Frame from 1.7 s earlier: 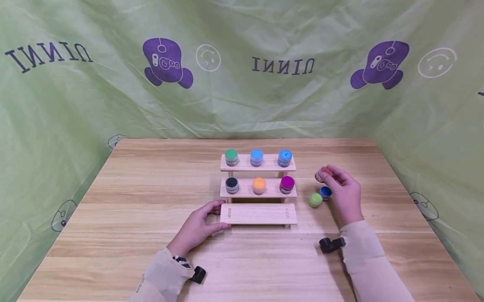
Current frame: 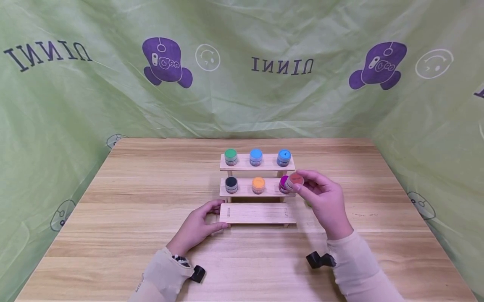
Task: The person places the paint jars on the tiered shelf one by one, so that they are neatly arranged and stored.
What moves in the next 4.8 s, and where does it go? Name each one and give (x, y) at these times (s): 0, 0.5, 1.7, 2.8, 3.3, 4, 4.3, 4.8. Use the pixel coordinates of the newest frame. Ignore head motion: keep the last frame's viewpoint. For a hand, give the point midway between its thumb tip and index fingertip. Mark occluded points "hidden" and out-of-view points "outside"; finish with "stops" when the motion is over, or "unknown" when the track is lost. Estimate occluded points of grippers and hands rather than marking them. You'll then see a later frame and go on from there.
brown paint jar: (294, 182) (278, 191) (243, 212) (233, 213) stops
right hand: (296, 180) (280, 189) (242, 211) (231, 212) (230, 211) (230, 210) (230, 209) (236, 211)

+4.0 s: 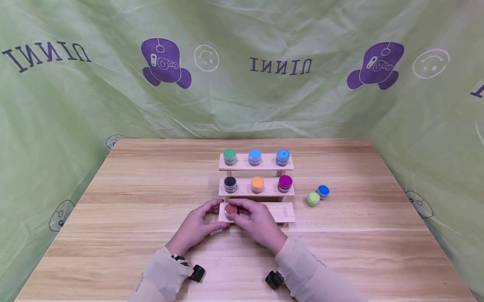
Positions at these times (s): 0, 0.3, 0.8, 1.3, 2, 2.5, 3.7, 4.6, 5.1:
right hand: (229, 209) (229, 209) (235, 210) (252, 213) (284, 209) (298, 200) (327, 181) (323, 188) (327, 187)

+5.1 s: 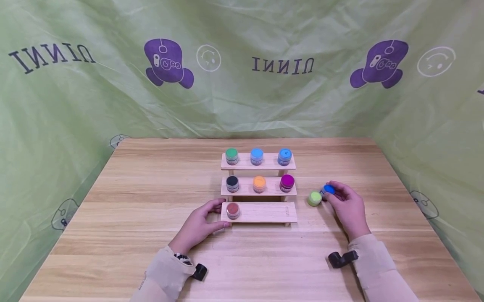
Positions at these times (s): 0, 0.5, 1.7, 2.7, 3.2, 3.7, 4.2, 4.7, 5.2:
dark blue paint jar: (327, 192) (330, 194) (311, 200) (294, 206) (281, 208) (271, 209) (266, 210) (263, 210) (262, 210)
right hand: (329, 187) (332, 189) (312, 198) (295, 203) (283, 206) (271, 208) (265, 209) (260, 209) (260, 210)

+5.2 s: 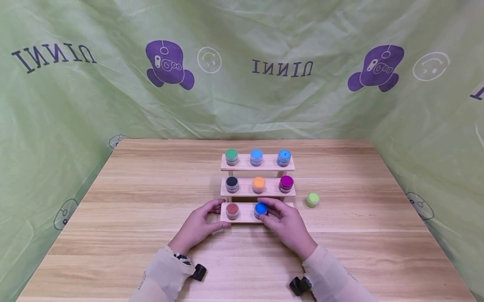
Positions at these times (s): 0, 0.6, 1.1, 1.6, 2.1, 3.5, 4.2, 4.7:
right hand: (259, 210) (261, 210) (269, 209) (279, 208) (289, 204) (311, 195) stops

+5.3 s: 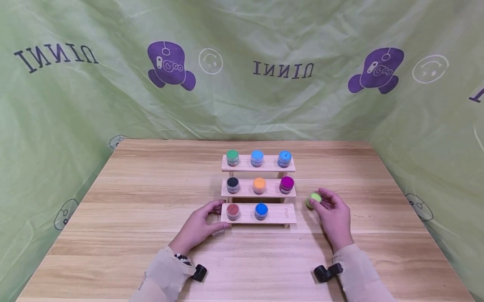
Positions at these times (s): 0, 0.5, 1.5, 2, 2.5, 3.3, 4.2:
lime green paint jar: (314, 200) (312, 203) (306, 207) (300, 210) (295, 212) (289, 211) (287, 211)
right hand: (315, 195) (313, 197) (305, 203) (297, 206) (290, 206) (284, 205) (282, 206)

